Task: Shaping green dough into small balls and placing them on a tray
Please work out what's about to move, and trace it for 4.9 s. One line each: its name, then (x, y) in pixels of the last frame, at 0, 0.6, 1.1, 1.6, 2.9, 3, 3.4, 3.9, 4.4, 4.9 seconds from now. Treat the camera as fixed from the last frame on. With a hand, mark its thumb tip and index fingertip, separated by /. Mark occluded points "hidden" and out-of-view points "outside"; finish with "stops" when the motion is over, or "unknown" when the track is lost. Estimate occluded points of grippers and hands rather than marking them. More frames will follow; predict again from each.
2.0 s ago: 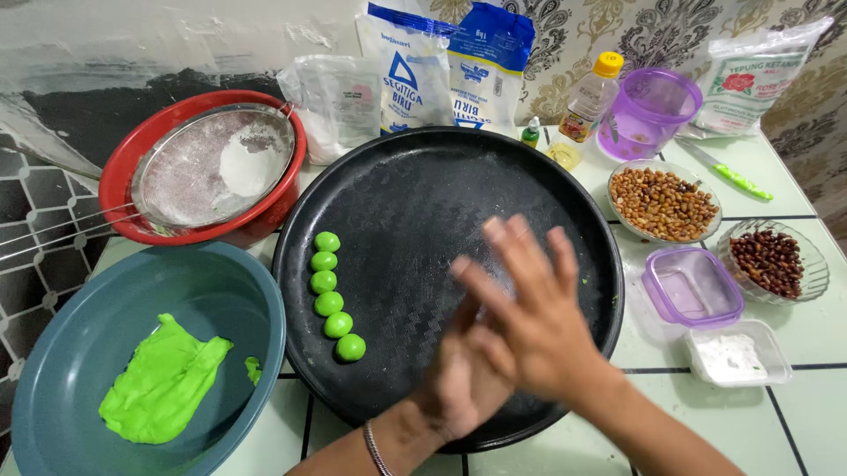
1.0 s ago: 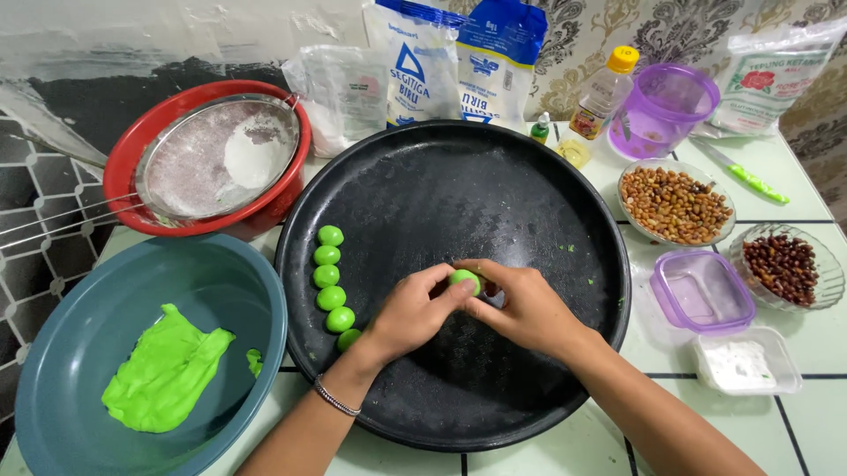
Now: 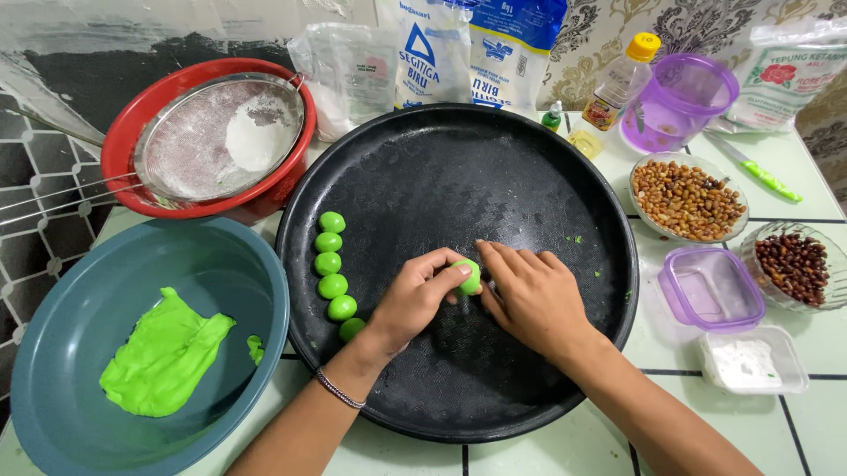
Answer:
left hand: (471, 268)/(478, 273) (456, 253)/(472, 262) (469, 263)/(478, 266) (480, 272)/(482, 276) (473, 271)/(477, 254) (478, 274)/(482, 262) (474, 271)/(482, 279) (473, 265)/(471, 255) (466, 258)/(473, 263) (462, 260)/(465, 252)
right hand: (479, 285)/(479, 251) (489, 264)/(481, 255) (486, 268)/(473, 240) (486, 277)/(486, 270) (484, 273)/(484, 262) (486, 270)/(484, 259) (482, 279)/(474, 255) (491, 262)/(477, 249) (486, 275)/(476, 273) (483, 275)/(471, 279)

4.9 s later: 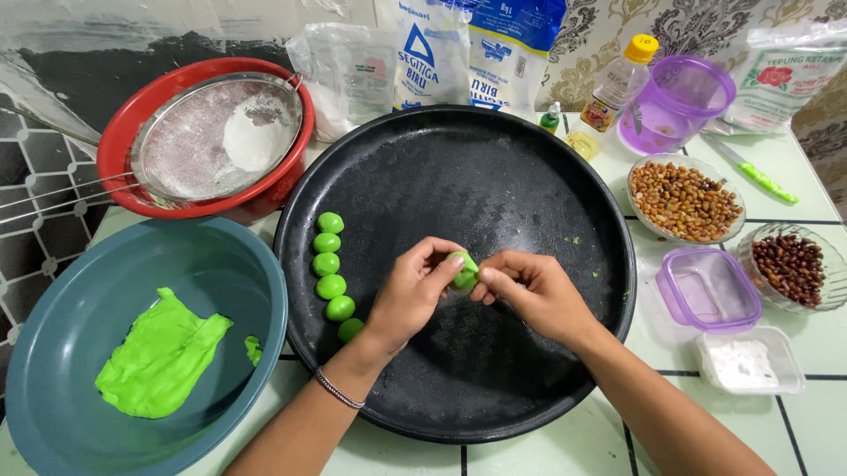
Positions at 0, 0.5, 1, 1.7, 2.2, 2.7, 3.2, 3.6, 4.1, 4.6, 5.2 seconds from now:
small piece of green dough: (463, 271) (469, 281) (475, 274) (474, 276) (476, 278) (478, 273) (472, 277) (471, 284) (479, 286) stops
left hand: (460, 260)/(463, 252) (470, 274)/(474, 260) (473, 271)/(478, 264) (472, 270)/(472, 269) (481, 288)/(474, 289) (474, 265)/(474, 275) (473, 276)/(470, 270) (474, 272)/(473, 267) (473, 269)/(476, 269) (470, 272)/(468, 267) (472, 273)/(472, 255)
right hand: (481, 276)/(469, 279) (481, 275)/(469, 284) (487, 269)/(478, 271) (484, 271)/(472, 261) (487, 267)/(479, 263) (492, 269)/(481, 256) (493, 268)/(480, 256) (485, 275)/(472, 259) (491, 270)/(481, 266) stops

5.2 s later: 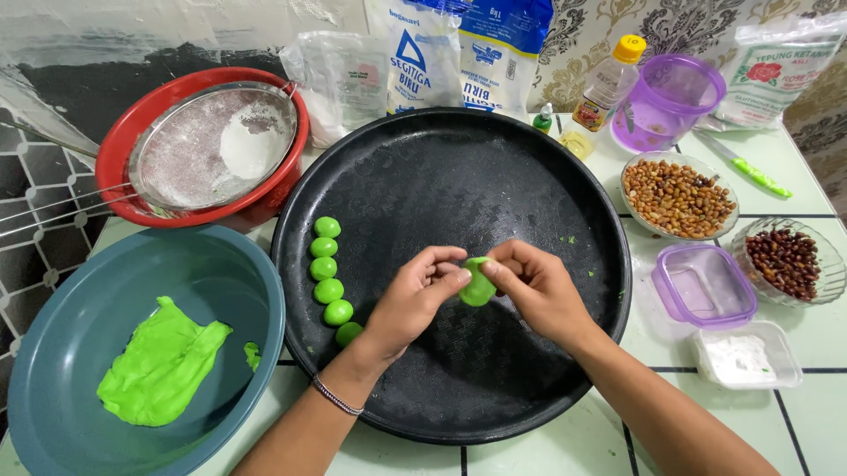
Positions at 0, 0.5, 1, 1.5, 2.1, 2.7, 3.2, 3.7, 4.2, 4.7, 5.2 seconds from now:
small piece of green dough: (476, 282) (462, 271) (466, 276) (474, 277) (474, 283) (460, 278) (465, 278) (464, 283) (470, 277) (463, 278) (470, 282)
right hand: (486, 267)/(476, 263) (487, 266)/(474, 242) (479, 280)/(471, 245) (480, 279)/(477, 258) (480, 277)/(476, 268) (472, 290)/(468, 258) (479, 280)/(469, 264) (476, 283)/(467, 259) (475, 279)/(469, 263) (474, 278)/(461, 259) (479, 279)/(469, 264)

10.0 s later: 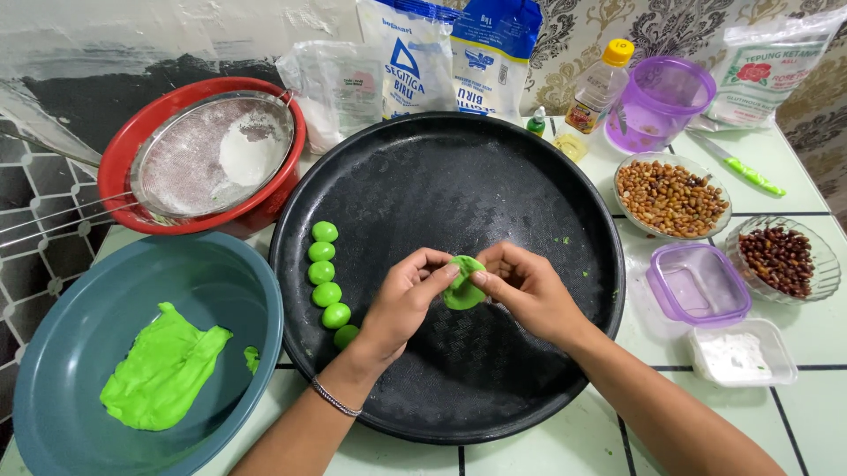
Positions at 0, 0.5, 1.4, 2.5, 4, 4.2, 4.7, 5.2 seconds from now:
small piece of green dough: (463, 283) (465, 285) (463, 273) (460, 287) (468, 293) (474, 296) (465, 294) (466, 283)
left hand: (457, 268)/(461, 264) (467, 278)/(469, 267) (454, 271)/(443, 235) (460, 270)/(464, 268) (461, 274)/(468, 268) (470, 283)/(477, 281) (465, 277)/(468, 273) (462, 276)/(465, 261)

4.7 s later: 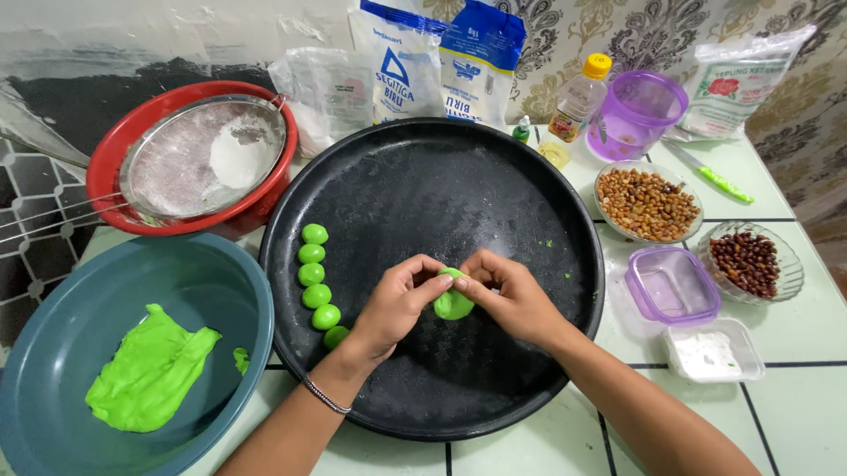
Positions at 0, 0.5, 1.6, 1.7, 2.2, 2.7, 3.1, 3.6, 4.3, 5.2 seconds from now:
small piece of green dough: (453, 295) (453, 284) (447, 281) (443, 286) (453, 290) (455, 285) (431, 280) (418, 278) stops
left hand: (452, 278)/(455, 275) (449, 277)/(452, 263) (446, 274)/(451, 266) (447, 275)/(451, 266) (451, 280)/(454, 276) (443, 276)/(444, 260) (379, 239)/(452, 253) (355, 236)/(436, 228) (419, 264)/(425, 231) (390, 244)/(424, 231)
right hand: (457, 286)/(453, 281) (463, 274)/(457, 269) (461, 278)/(453, 256) (455, 280)/(451, 270) (460, 276)/(451, 271) (463, 273)/(456, 266) (432, 327)/(426, 297) (428, 339)/(417, 308) (442, 318)/(423, 306) (452, 306)/(440, 296)

